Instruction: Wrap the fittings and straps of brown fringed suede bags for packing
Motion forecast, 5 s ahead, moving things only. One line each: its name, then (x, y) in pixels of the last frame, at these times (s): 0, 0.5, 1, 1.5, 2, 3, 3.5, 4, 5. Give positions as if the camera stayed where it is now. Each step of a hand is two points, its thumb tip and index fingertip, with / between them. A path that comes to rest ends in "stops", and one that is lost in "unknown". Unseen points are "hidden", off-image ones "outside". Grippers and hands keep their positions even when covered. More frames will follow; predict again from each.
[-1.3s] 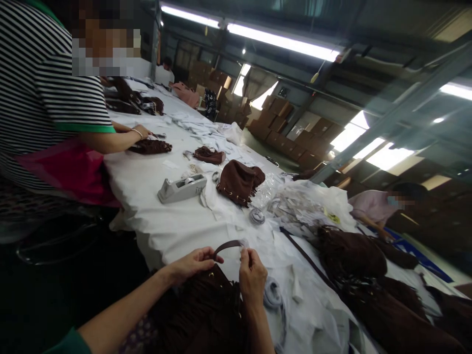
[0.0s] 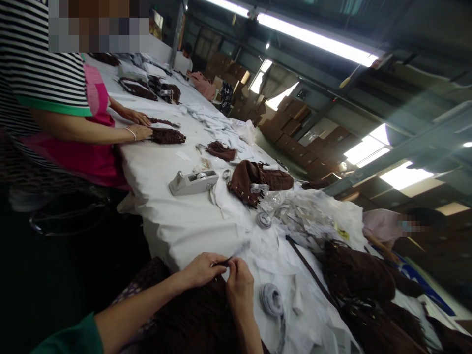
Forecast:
bag strap in white paper sleeve: (232, 257) (234, 259) (235, 255) (229, 256) (226, 255) (228, 257) (230, 266) (252, 270) (294, 283)
left hand: (226, 269)/(234, 269) (227, 271)/(233, 271) (226, 268)/(230, 269) (222, 264)/(223, 262) (214, 271)/(223, 252) (219, 259)/(220, 264) (219, 265)/(216, 275) (218, 270)/(212, 278) (291, 277)/(280, 277)
right hand: (235, 261)/(230, 264) (238, 260)/(235, 261) (234, 262)/(237, 261) (226, 262)/(222, 264) (225, 273)/(218, 277) (223, 280)/(216, 285) (242, 252)/(237, 258) (285, 262)/(278, 258) (310, 276)/(299, 281)

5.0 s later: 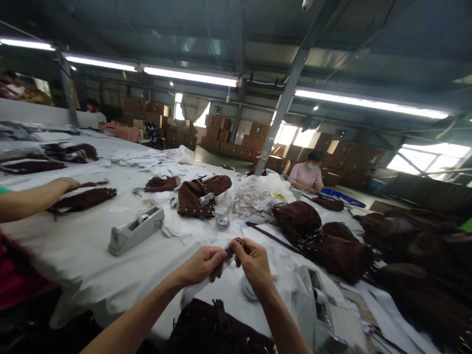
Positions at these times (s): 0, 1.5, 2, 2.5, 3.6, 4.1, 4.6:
bag strap in white paper sleeve: (227, 254) (210, 256) (212, 259) (212, 262) (212, 270) (207, 273) (203, 279)
left hand: (222, 250)/(222, 257) (207, 253)/(205, 267) (208, 253)/(205, 265) (210, 260)/(213, 260) (210, 268)/(215, 272) (203, 273)/(201, 283) (204, 274)/(209, 281)
right hand: (231, 240)/(231, 249) (208, 259)/(208, 260) (210, 262)/(209, 258) (210, 265)/(210, 261) (212, 265)/(210, 261) (204, 274)/(202, 277) (202, 286)/(198, 269)

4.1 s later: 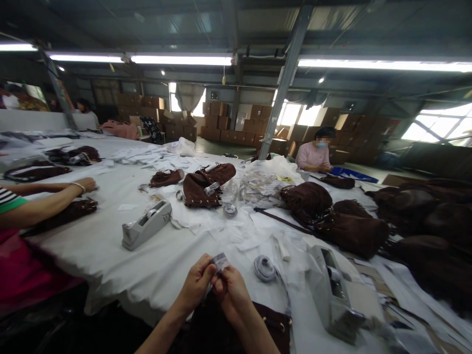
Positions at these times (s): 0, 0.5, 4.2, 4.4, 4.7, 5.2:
bag strap in white paper sleeve: (220, 263) (216, 269) (213, 267) (212, 268) (212, 268) (217, 273)
small brown cardboard strip: hidden hidden hidden (375, 275) (242, 279) (221, 275)
right hand: (217, 264)/(215, 267) (216, 276)/(210, 260) unknown

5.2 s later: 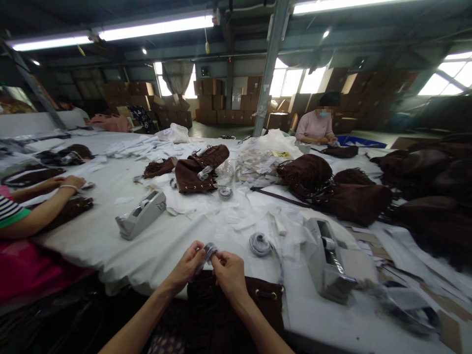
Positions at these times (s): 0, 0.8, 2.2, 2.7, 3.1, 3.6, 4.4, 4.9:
small brown cardboard strip: (212, 255) (204, 243) (201, 250) (203, 251) hidden hidden hidden hidden
left hand: (206, 247)/(203, 252) (208, 251)/(203, 241) (209, 258)/(207, 263) (209, 263)/(207, 266) (210, 270)/(208, 272) (211, 268)/(210, 270) (212, 269)/(212, 270) (207, 259)/(202, 269)
right hand: (213, 254)/(209, 262) (211, 254)/(210, 254) (215, 258)/(213, 256) (209, 255)/(211, 256) (206, 254)/(210, 256) (207, 256)/(209, 260) (216, 255)/(219, 261) (216, 249)/(213, 258)

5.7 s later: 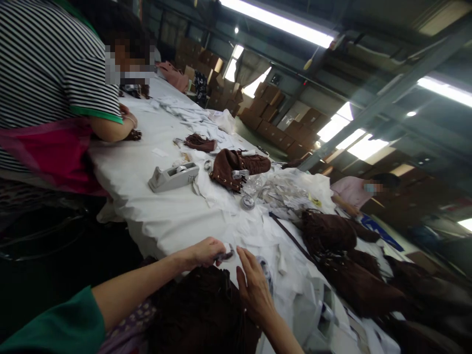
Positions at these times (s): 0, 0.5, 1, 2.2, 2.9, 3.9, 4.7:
bag strap in white paper sleeve: (225, 255) (220, 251) (219, 250) (226, 248) (226, 258) (228, 251) (223, 244)
left hand: (224, 250)/(222, 258) (224, 249)/(218, 259) (223, 249)/(216, 258) (227, 251)/(223, 261) (229, 260)/(227, 265) (225, 239)/(225, 257) (229, 235)/(227, 235)
right hand: (243, 267)/(239, 247) (345, 346)/(331, 350) (343, 353)/outside unknown

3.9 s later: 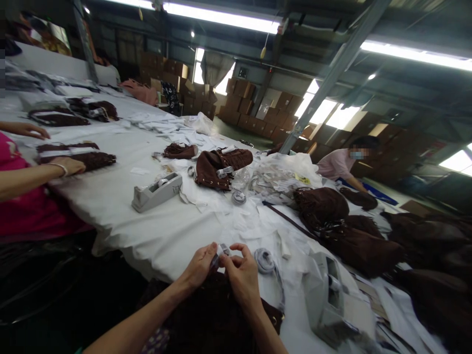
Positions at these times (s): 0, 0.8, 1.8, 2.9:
brown fringed suede bag: (218, 318) (218, 318) (215, 296) (227, 298)
bag strap in white paper sleeve: (222, 253) (218, 247) (197, 208) (207, 226)
left hand: (217, 242)/(221, 259) (221, 237)/(221, 237) (208, 202)/(204, 202) (259, 252)/(262, 264)
right hand: (222, 253)/(229, 251) (225, 247)/(220, 242) (258, 248)/(256, 240) (269, 267)/(258, 276)

